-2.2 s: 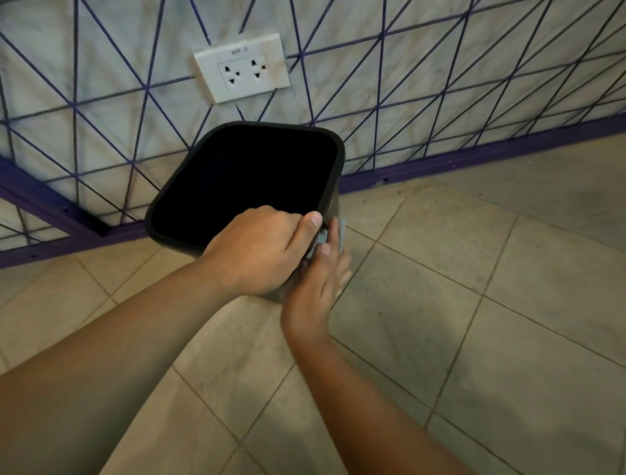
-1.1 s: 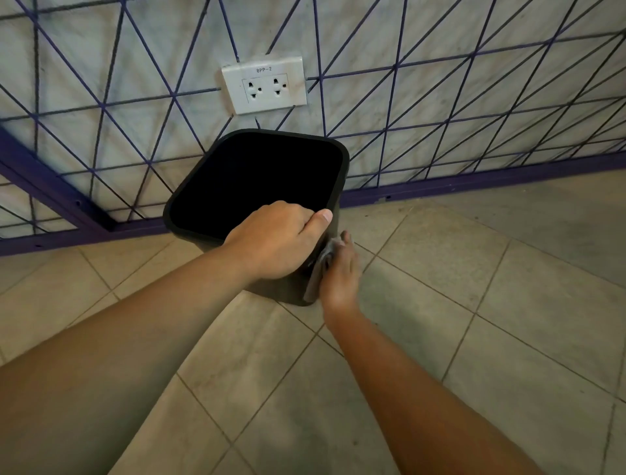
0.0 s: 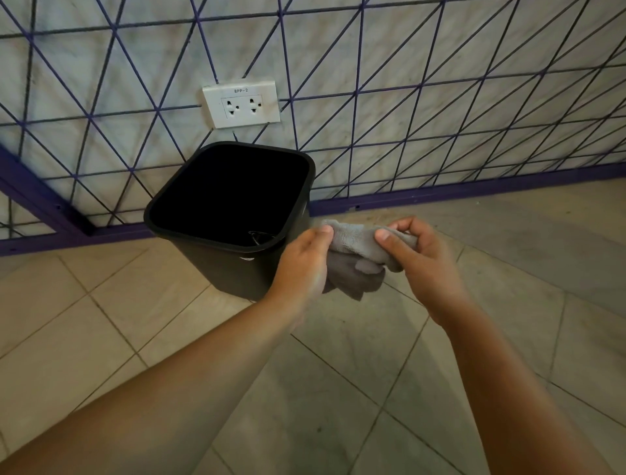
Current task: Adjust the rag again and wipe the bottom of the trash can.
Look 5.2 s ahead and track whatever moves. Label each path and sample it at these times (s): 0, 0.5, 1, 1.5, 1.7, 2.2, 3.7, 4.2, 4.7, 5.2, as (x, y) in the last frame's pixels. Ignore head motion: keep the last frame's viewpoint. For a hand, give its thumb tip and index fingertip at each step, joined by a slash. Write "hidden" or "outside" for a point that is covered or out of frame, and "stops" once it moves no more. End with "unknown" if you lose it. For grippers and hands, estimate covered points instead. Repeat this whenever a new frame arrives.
black trash can: (235, 215) (235, 215) (235, 215) (235, 215) (235, 215) (237, 206) (239, 203) stops
gray rag: (359, 257) (357, 286) (344, 270) (341, 290) (345, 286) (309, 262) (300, 279) (301, 267) (310, 254) (301, 235)
left hand: (329, 227)/(344, 240) (356, 293)/(348, 260) (324, 229)/(341, 239) (347, 236)/(339, 231) (304, 203)/(286, 189) (303, 227)/(272, 251) (304, 223)/(272, 249) (303, 224)/(271, 249) (302, 220)/(275, 251) (294, 208)/(278, 248)
right hand: (379, 232)/(383, 238) (361, 245)/(367, 250) (345, 302)/(349, 253) (357, 259)/(321, 257) (369, 253)/(345, 243) (306, 232)/(292, 243) (293, 255)/(282, 259) (300, 265)/(305, 247) (297, 239)/(303, 240) (289, 246)/(302, 221)

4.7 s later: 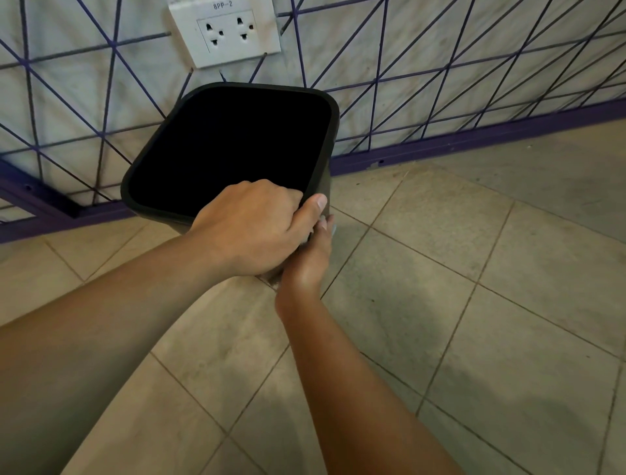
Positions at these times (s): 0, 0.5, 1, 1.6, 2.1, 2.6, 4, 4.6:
gray rag: (331, 227) (323, 207) (316, 222) (305, 234) (301, 250) (304, 246) (294, 263) (312, 221)
left hand: (325, 190)/(291, 233) (313, 173)/(294, 229) (309, 169)/(284, 225) (311, 168)/(284, 226) (336, 187)/(284, 229) (311, 171)/(284, 228) (308, 170)/(279, 227) (309, 171)/(287, 223)
right hand: (315, 211)/(320, 209) (308, 224)/(322, 189) (317, 221)/(325, 199) (324, 224)/(323, 206) (310, 235)/(311, 222) (313, 237)/(311, 231) (313, 245)/(314, 238) (299, 227)/(319, 201)

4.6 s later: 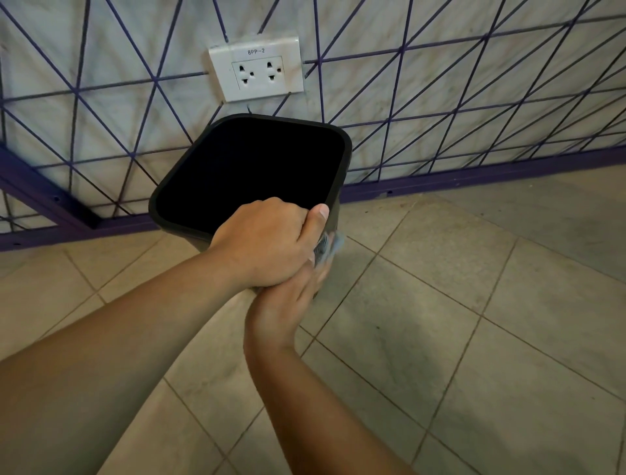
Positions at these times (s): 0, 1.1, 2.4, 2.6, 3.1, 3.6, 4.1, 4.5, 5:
black trash can: (256, 195) (244, 224) (253, 201) stops
gray rag: (325, 247) (337, 298) (349, 208) (346, 206) (343, 216) (338, 236) (333, 258) (338, 247) (327, 255)
left hand: (327, 201)/(304, 249) (324, 234)/(313, 235) (340, 206)/(346, 227) (338, 201)/(341, 223) (338, 202)/(339, 232) (336, 213)/(325, 240) (338, 211)/(321, 242) stops
right hand: (313, 252)/(332, 228) (360, 285)/(355, 281) (338, 209)/(341, 188) (353, 204)/(340, 194) (344, 219)/(350, 200) (341, 229)/(341, 223) (338, 252)/(332, 242) (334, 245)/(332, 242) (322, 247)/(327, 235)

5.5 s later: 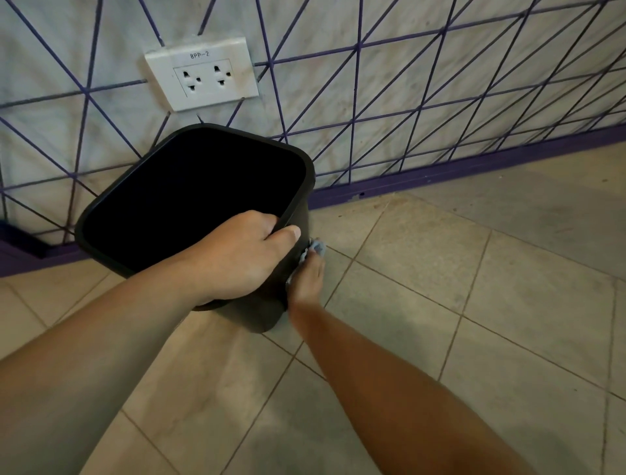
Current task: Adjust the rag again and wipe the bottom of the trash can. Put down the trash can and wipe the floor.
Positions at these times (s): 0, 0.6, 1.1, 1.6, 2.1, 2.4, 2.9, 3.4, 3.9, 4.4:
black trash can: (205, 220) (206, 222) (205, 220) (205, 219) (210, 220) (218, 217) (219, 216) (216, 216) (221, 212) (209, 218)
gray rag: (309, 252) (308, 257) (315, 195) (276, 303) (325, 317) (330, 292) (307, 273) (307, 270) (332, 310) (410, 185)
left hand: (299, 220)/(285, 256) (302, 219)/(292, 253) (300, 208)/(309, 232) (299, 203)/(278, 251) (293, 176)/(292, 220) (301, 165)/(298, 207) (308, 214)/(294, 229) (305, 212)/(287, 224) (320, 167)/(310, 189) (477, 160)/(423, 148)
right hand: (310, 247)/(310, 239) (307, 255)/(307, 236) (309, 207)/(293, 196) (281, 294)/(289, 278) (328, 298)/(332, 279) (340, 269)/(337, 246) (309, 272)/(311, 255) (310, 267)/(308, 252) (335, 288)/(338, 259) (401, 210)/(418, 126)

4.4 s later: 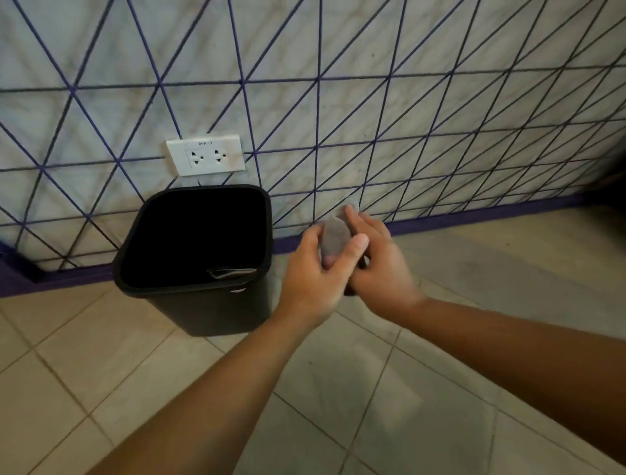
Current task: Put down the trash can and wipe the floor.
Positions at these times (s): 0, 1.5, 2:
gray rag: (336, 245) (342, 273) (342, 274)
left hand: (364, 237)/(345, 223) (329, 271)/(318, 262) (331, 268)/(310, 258)
right hand: (332, 260)/(346, 207) (353, 270)/(360, 249) (357, 268)/(355, 262)

